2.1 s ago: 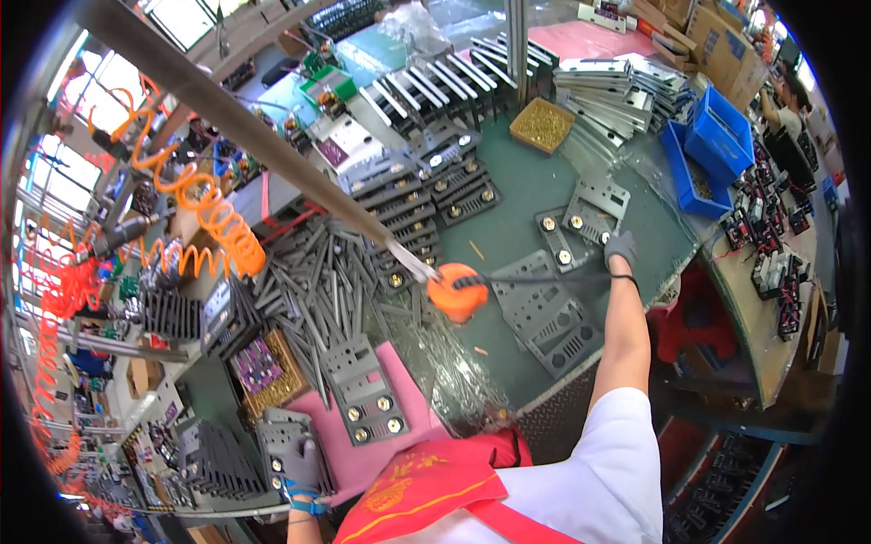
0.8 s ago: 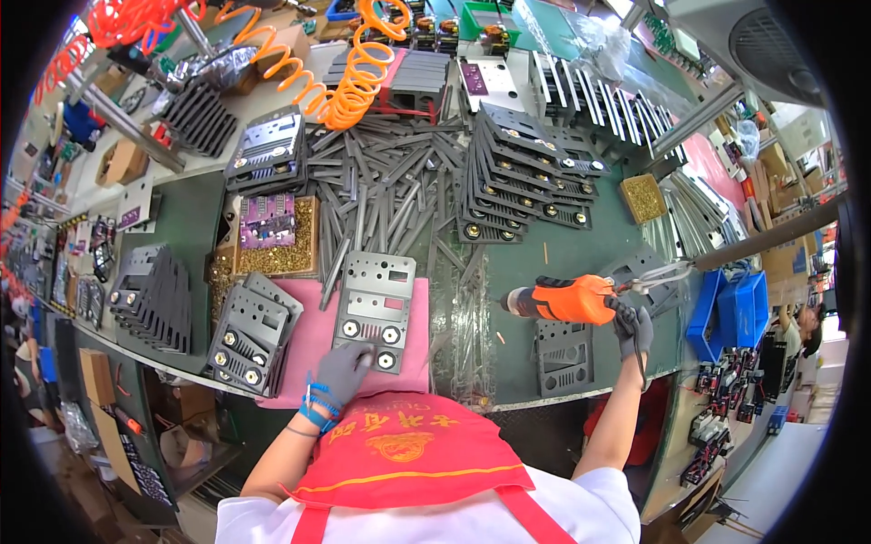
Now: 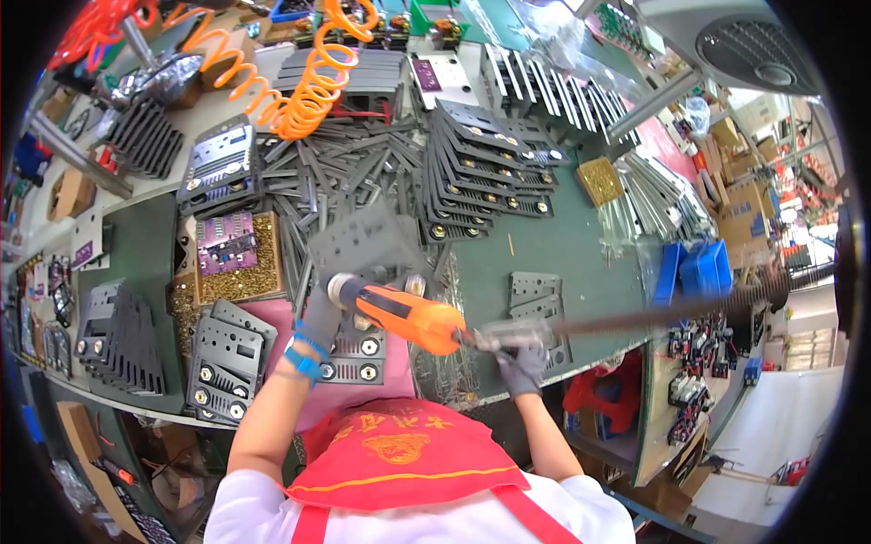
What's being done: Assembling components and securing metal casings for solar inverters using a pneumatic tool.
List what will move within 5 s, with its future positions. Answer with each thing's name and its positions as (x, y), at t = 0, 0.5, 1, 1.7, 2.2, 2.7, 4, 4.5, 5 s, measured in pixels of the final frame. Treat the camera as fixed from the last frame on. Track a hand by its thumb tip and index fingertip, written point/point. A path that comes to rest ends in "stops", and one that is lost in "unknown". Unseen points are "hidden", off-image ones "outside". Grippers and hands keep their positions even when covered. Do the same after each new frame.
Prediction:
pair of gray casing plates with brass terminals: (365, 252) (377, 155) stops
tall stack of gray casing plates: (120, 340) (120, 340) (120, 340) (120, 340) (135, 340) (156, 332) (143, 394) (415, 370) (479, 287)
flat gray perforated plate: (539, 316) (538, 320) (582, 290) hidden hidden hidden (586, 305) stops
left hand: (344, 282)/(355, 286) (376, 177)/(355, 182) (311, 400)/(317, 390) (116, 410)/(122, 406) (132, 337)/(147, 345) (156, 341)/(169, 350) (144, 430)/(173, 431) (355, 374)/(382, 366) (424, 296)/(451, 303)
right hand: (507, 350)/(519, 337) (518, 337)/(522, 329) (553, 305)/(570, 290) (265, 416)/(261, 427) (128, 312)/(135, 312) (146, 320)/(152, 314) (125, 419)/(130, 358) (463, 388)/(451, 386) (533, 289)/(525, 288)

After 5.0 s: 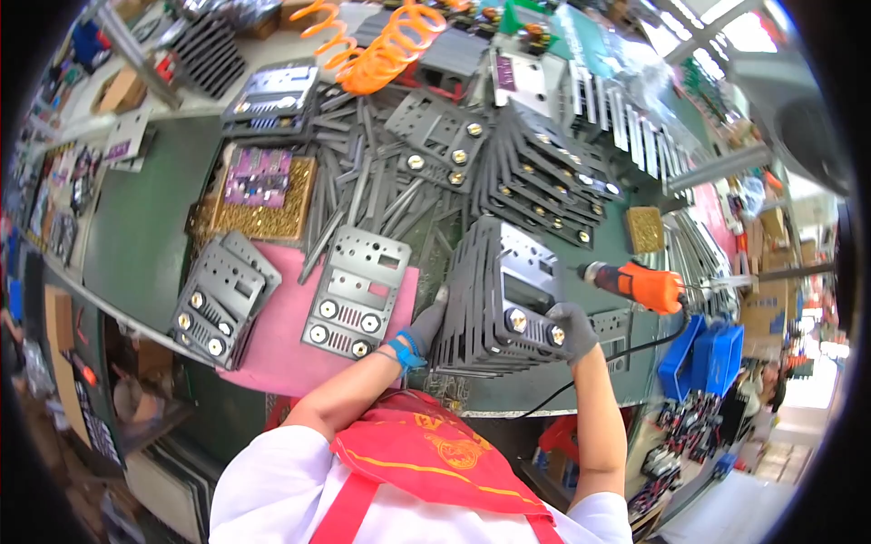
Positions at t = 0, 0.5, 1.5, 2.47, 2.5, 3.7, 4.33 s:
gray casing plate with four brass terminals: (357, 291) (357, 291) (379, 242) (550, 261) (550, 261) hidden hidden
orange power screwdriver: (640, 284) (640, 284) (615, 257) (646, 317) (646, 318) (639, 309) (639, 309)
left hand: (442, 289)/(467, 304) (435, 323)/(422, 328) (321, 241)/(319, 252) (417, 303)/(413, 283) (384, 309)/(383, 295) (321, 285)/(319, 267) (199, 295)/(216, 307)
right hand: (555, 314)/(547, 311) (570, 289)/(558, 279) (590, 263)/(615, 237) (619, 304)/(631, 298) (616, 308)/(631, 302) (353, 205)/(367, 177) (245, 328)/(267, 319)

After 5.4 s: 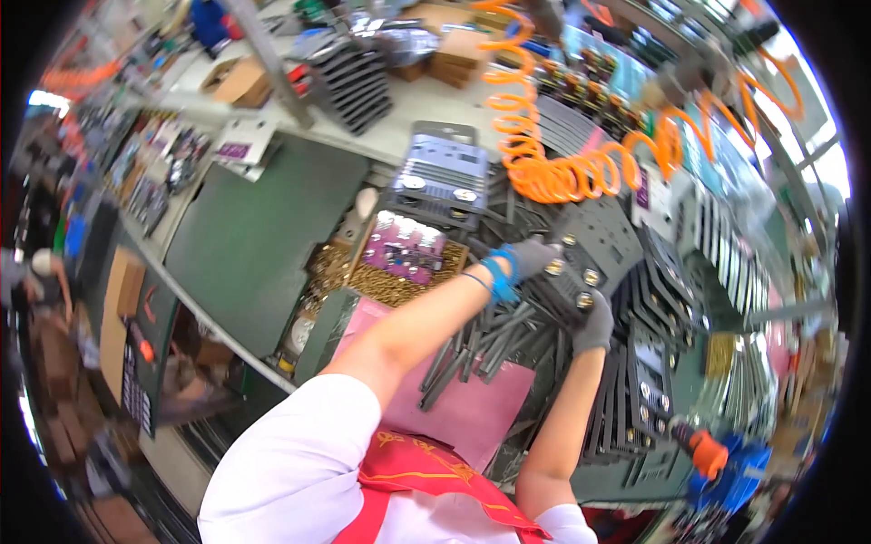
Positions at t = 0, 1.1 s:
left hand: (559, 257)/(553, 247) (274, 477)/(280, 477)
right hand: (594, 291)/(588, 281) (302, 311)/(317, 319)

